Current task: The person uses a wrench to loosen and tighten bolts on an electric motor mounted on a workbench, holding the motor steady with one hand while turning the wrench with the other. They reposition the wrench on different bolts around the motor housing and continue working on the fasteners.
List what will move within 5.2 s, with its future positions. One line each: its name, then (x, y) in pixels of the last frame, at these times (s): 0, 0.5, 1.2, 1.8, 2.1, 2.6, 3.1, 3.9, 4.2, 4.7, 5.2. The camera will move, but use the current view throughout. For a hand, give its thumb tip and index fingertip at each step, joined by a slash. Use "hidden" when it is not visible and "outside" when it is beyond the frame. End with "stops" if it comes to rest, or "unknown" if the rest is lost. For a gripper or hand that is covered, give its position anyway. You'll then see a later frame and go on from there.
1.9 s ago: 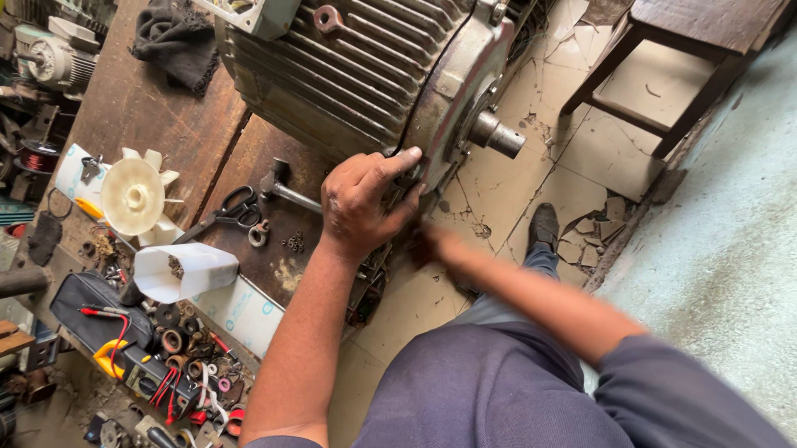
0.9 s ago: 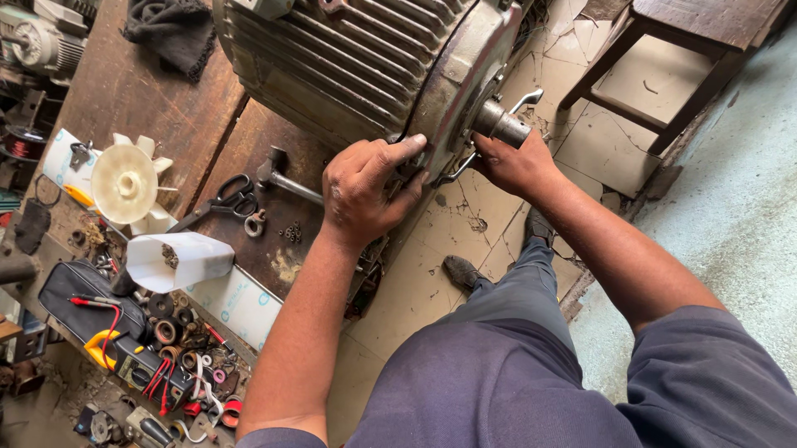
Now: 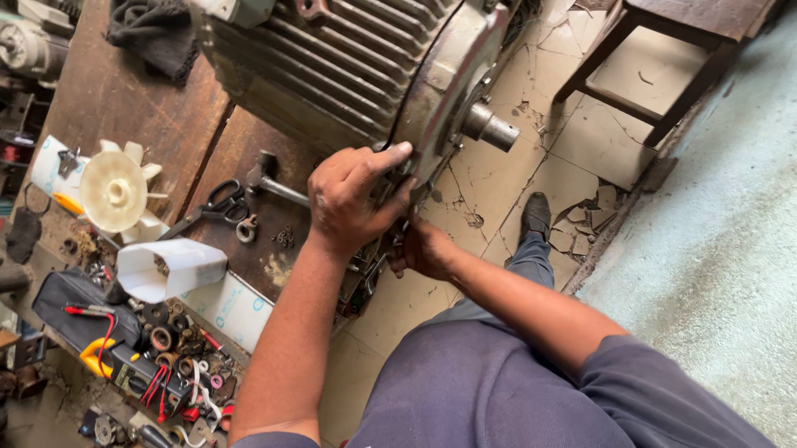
long offset ring wrench: (401, 243) (390, 270) (484, 141) (488, 146) (490, 149) (493, 153) (463, 160) (406, 247) (422, 224) (491, 166) (479, 140)
left hand: (409, 177)/(405, 144) (411, 174)/(407, 143) (368, 160)/(339, 121) (396, 160)/(380, 102) (428, 171)/(372, 107) (415, 163)/(351, 122) (436, 178)/(339, 163) (411, 212)/(349, 159) (396, 201)/(356, 151) (429, 184)/(392, 129) (417, 203)/(373, 159)
right hand: (414, 205)/(386, 231) (403, 231)/(391, 260) (471, 154)/(476, 126) (490, 140)/(481, 132) (469, 148)/(453, 131) (466, 169)/(482, 151) (449, 174)/(450, 145) (428, 220)/(378, 244) (440, 212)/(406, 229) (476, 168)/(503, 165) (454, 163)/(459, 122)

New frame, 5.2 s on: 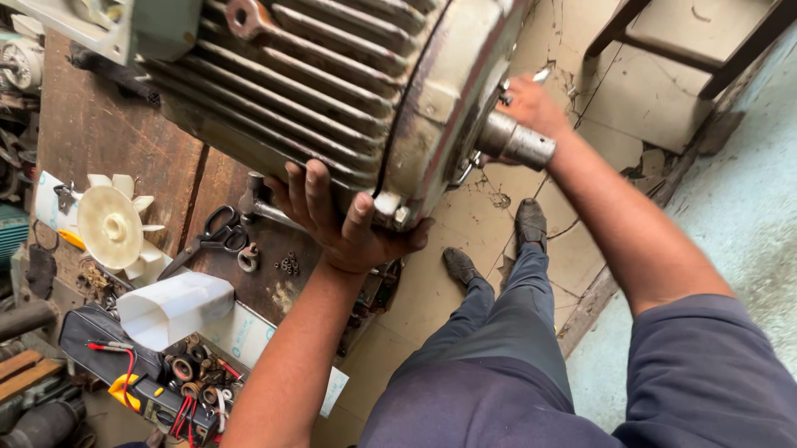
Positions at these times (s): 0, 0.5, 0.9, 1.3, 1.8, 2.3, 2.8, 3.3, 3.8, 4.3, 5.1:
long offset ring wrench: (498, 129) (456, 204) (462, 214) (496, 171) (502, 161) (499, 151) (487, 182) (449, 200) (608, 146) outside outside
left hand: (428, 228)/(365, 196) (433, 215)/(377, 183) (450, 197)/(399, 154) (435, 212)/(367, 168) (427, 226)/(353, 193) (432, 235)/(360, 209) (431, 240)/(362, 208) (435, 207)/(365, 166) (446, 211)/(373, 151) (494, 49)/outside (471, 48)/outside
right hand: (470, 159)/(474, 110) (455, 186)/(436, 202) (474, 203)/(452, 235) (484, 171)/(503, 164) (482, 178)/(486, 140) (468, 176)/(469, 142) (468, 164)/(454, 144) (450, 182)/(430, 209) (612, 140)/(604, 136) outside outside

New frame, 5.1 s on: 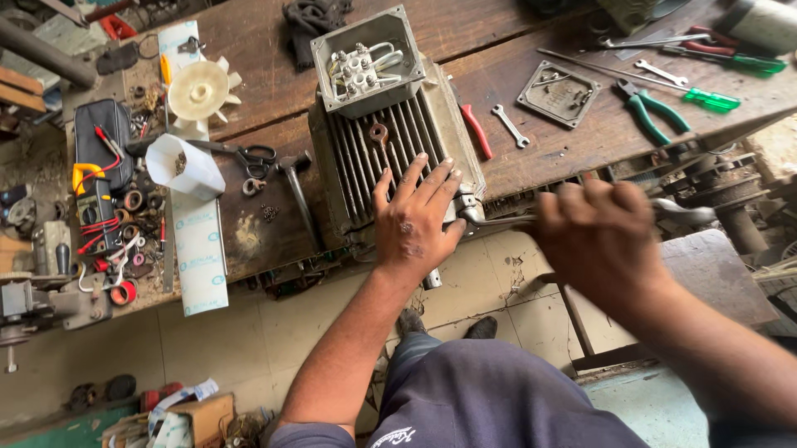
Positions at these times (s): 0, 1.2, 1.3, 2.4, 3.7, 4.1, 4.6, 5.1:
long offset ring wrench: (567, 218) (566, 202) (564, 202) (515, 247) (565, 199) (579, 198) (589, 202) (500, 236)
left hand: (461, 222)/(456, 178) (460, 224)/(454, 179) (463, 223)/(457, 179) (469, 240)/(454, 176) (462, 244)/(415, 172) (474, 225)/(439, 174) (476, 219)/(436, 179) (472, 222)/(428, 180)
right hand: (543, 226)/(568, 230) (540, 212)/(553, 214) (537, 212)/(552, 216) (510, 251)/(525, 251) (551, 200)/(566, 208) (568, 194)/(578, 199) (567, 213)/(601, 212) (496, 237)/(505, 238)

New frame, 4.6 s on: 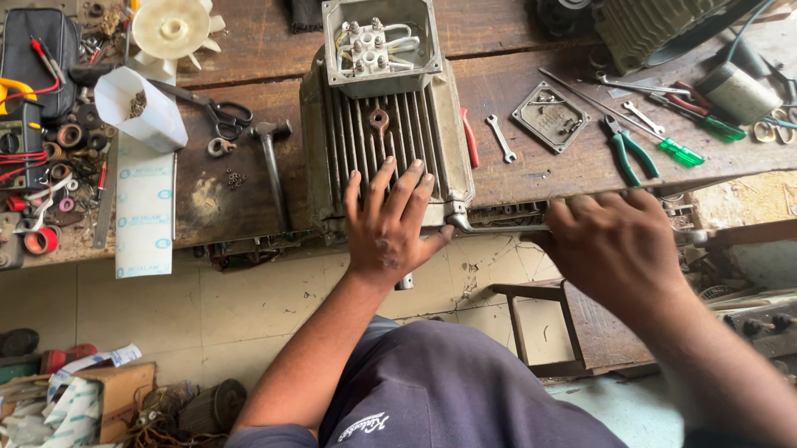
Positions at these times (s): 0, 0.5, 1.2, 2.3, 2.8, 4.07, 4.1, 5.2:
long offset ring wrench: (567, 229) (470, 244) (398, 254) (394, 236) (423, 256) (252, 246) (249, 248) (296, 242)
left hand: (458, 226)/(426, 179) (455, 229)/(419, 179) (348, 264)/(343, 250) (366, 238)/(350, 227) (344, 245)/(335, 239) (361, 232)/(352, 237) (360, 232)/(350, 234) (361, 252)/(350, 244)
right hand: (544, 236)/(576, 241) (467, 245)/(475, 247) (393, 277)/(384, 255) (399, 248)/(386, 233) (457, 274)/(458, 265) (194, 242)/(203, 239) (197, 241)/(200, 236) (281, 242)/(286, 213)

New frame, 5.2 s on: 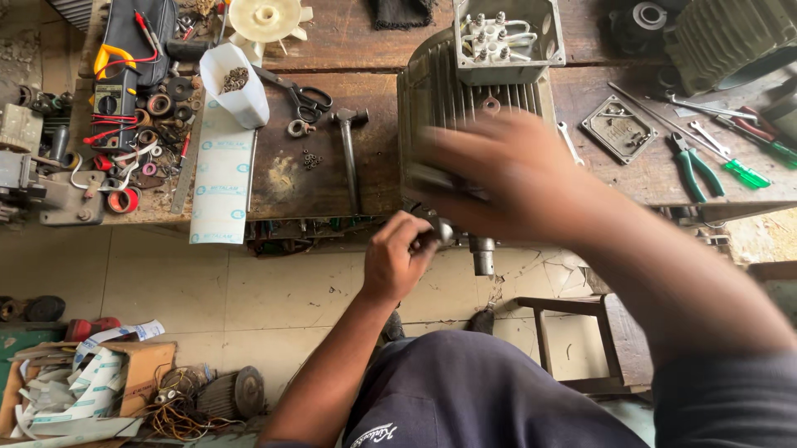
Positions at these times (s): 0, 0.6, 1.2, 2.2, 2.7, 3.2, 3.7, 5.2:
long offset ring wrench: (433, 205) (354, 214) (495, 251) (363, 201) (430, 238) (471, 260) (487, 236) (524, 263)
left hand: (435, 239)/(427, 229) (438, 221)/(425, 216) (422, 224)/(412, 218) (442, 224)/(423, 224) (422, 225)/(416, 211) (417, 231)/(412, 223) (429, 252)/(427, 246) (423, 252)/(418, 246)
right hand: (420, 204)/(428, 177) (291, 209)/(290, 203) (557, 263)/(550, 254) (305, 185)/(300, 170) (342, 223)/(326, 213) (512, 279)/(509, 267) (468, 245)/(461, 214) (586, 271)/(595, 257)

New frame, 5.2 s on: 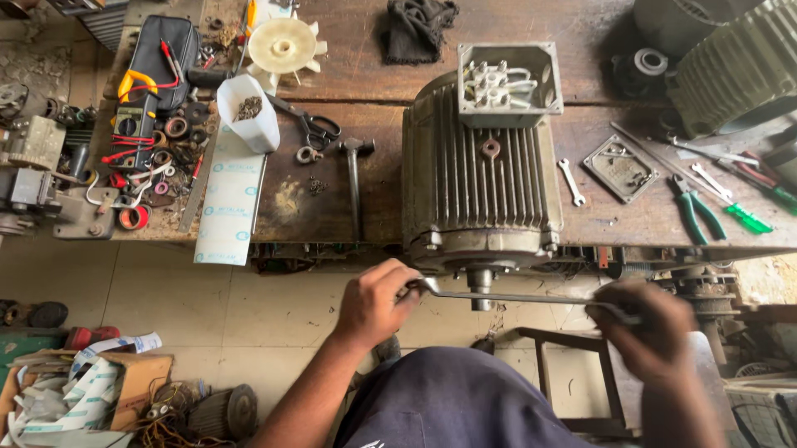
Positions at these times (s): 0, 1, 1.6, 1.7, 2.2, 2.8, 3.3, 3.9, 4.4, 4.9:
long offset ring wrench: (521, 299) (342, 265) (492, 280) (492, 291) (488, 288) (401, 278) (324, 270) (502, 268) (509, 277) (507, 268)
left hand: (422, 284)/(417, 277) (431, 255)/(420, 241) (438, 260)/(426, 257) (450, 268)/(434, 272) (403, 287)/(408, 274) (426, 250)/(416, 240) (435, 245)/(424, 233) (429, 250)/(412, 217) (422, 260)/(414, 247) (418, 269)/(414, 259)
right hand: (583, 310)/(592, 296) (369, 270)/(329, 239) (531, 305)/(537, 296) (503, 317)/(511, 317) (552, 307)/(570, 292) (264, 266)/(280, 257) (254, 283)/(274, 260) (581, 290)/(575, 283) (584, 314)/(579, 297) (543, 300)/(545, 268)

